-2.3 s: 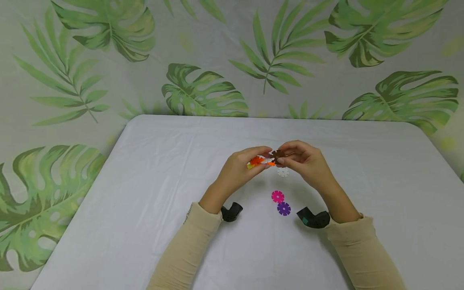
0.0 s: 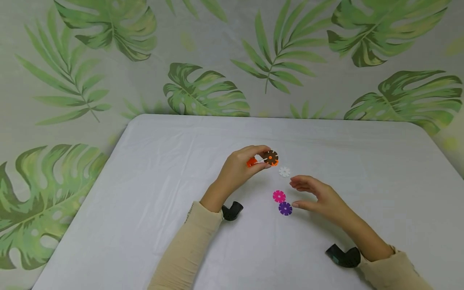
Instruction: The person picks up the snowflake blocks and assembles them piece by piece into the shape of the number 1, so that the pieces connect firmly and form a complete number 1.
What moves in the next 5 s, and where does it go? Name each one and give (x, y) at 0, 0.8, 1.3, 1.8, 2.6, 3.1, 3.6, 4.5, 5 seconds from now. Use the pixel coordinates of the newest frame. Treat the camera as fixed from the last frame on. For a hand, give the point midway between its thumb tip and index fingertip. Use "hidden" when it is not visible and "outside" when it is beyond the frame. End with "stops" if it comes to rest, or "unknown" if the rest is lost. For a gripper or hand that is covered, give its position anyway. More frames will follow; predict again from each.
purple snowflake block: (285, 209) (285, 209) (286, 209) (285, 207) (296, 168) (292, 156) (286, 154) (287, 157) (286, 158)
right hand: (294, 191) (287, 205) (287, 209) (286, 204) (298, 168) (296, 157) (290, 156) (290, 160) (289, 160)

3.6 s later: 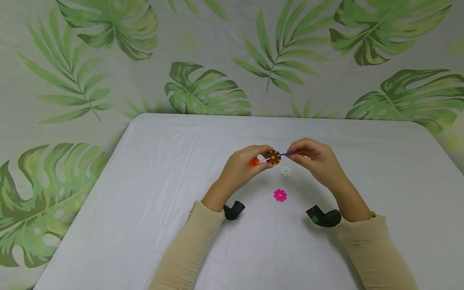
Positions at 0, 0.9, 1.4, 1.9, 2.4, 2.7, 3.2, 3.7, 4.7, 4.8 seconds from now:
purple snowflake block: (288, 153) (288, 156) (288, 157) (285, 155) (282, 155) (280, 156) (277, 159) (273, 156) stops
right hand: (292, 156) (291, 159) (291, 159) (290, 158) (287, 156) (285, 157) (283, 159) (289, 154) (289, 181) (287, 184)

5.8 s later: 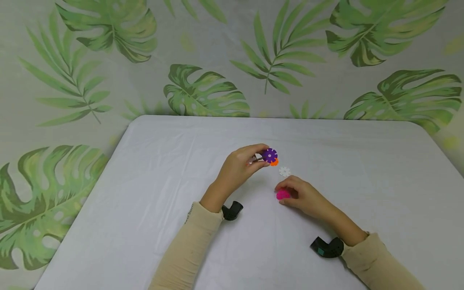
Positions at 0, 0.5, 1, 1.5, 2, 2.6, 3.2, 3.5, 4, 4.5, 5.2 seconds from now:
purple snowflake block: (270, 155) (270, 156) (270, 156) (269, 156) (269, 155) (271, 157) (272, 159) (272, 158) (269, 158) (265, 161) (261, 161)
pink snowflake block: (283, 194) (286, 184) (291, 163) (287, 154) (283, 152) (283, 155) (284, 157) (284, 156) (280, 155) (275, 158) (272, 158)
right hand: (280, 195) (285, 183) (292, 162) (288, 155) (285, 154) (287, 157) (286, 159) (286, 157) (283, 158) stops

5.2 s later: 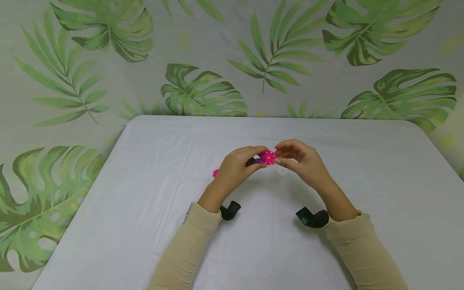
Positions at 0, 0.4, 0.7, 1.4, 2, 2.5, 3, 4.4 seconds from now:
white snowflake block: (281, 171) (281, 171) (281, 171) (281, 171) (285, 170) (288, 166) (292, 160) (285, 156)
right hand: (278, 155) (286, 154) (287, 156) (285, 167) (284, 169) (286, 166) (289, 157) (287, 158)

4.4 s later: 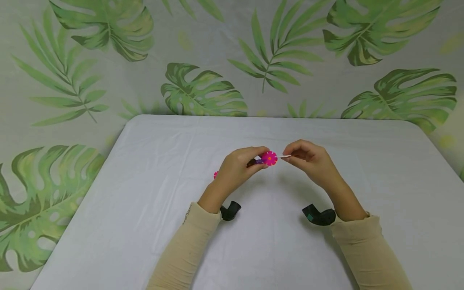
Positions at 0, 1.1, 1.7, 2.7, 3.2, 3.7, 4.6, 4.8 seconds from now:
multicolored snowflake block chain: (254, 162) (258, 164) (258, 164) (257, 162) (256, 163) (254, 162) (242, 152) (241, 152)
purple snowflake block: (259, 162) (261, 164) (260, 164) (257, 162) (253, 164) (251, 162) (239, 154) (238, 152)
pink snowflake block: (269, 159) (272, 163) (271, 163) (267, 160) (263, 161) (260, 160) (248, 150) (247, 149)
white snowflake block: (286, 156) (287, 161) (283, 161) (277, 158) (274, 159) (270, 158) (257, 147) (256, 145)
left hand: (271, 159) (274, 164) (273, 163) (273, 160) (273, 159) (271, 159) (258, 147) (257, 146)
right hand: (288, 158) (289, 162) (286, 162) (281, 159) (280, 160) (278, 157) stops

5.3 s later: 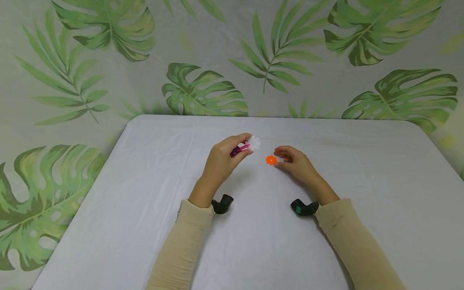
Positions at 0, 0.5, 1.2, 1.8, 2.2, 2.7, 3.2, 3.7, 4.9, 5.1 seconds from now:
multicolored snowflake block chain: (239, 150) (238, 149) (237, 150) (242, 152) (245, 154) (246, 156) (248, 157) (248, 157) (270, 175) (277, 181)
purple snowflake block: (236, 151) (234, 150) (235, 150) (239, 153) (243, 155) (244, 157) (246, 158) (246, 158) (274, 169) (279, 172)
pink snowflake block: (244, 147) (243, 146) (243, 147) (248, 150) (251, 152) (254, 154) (256, 155) (256, 155) (279, 158) (281, 161)
white snowflake block: (254, 143) (252, 142) (253, 143) (256, 146) (261, 148) (263, 150) (265, 152) (265, 152) (284, 150) (285, 150)
orange snowflake block: (271, 160) (273, 161) (282, 147) (279, 142) (275, 145) (275, 149) (276, 152) (275, 150) (288, 138) (287, 138)
left hand: (254, 144) (252, 143) (253, 144) (258, 147) (261, 149) (264, 151) (266, 154) (266, 153) (279, 158) (280, 160)
right hand: (277, 156) (274, 158) (283, 147) (282, 142) (279, 146) (278, 150) (281, 152) (280, 152) (293, 137) (291, 137)

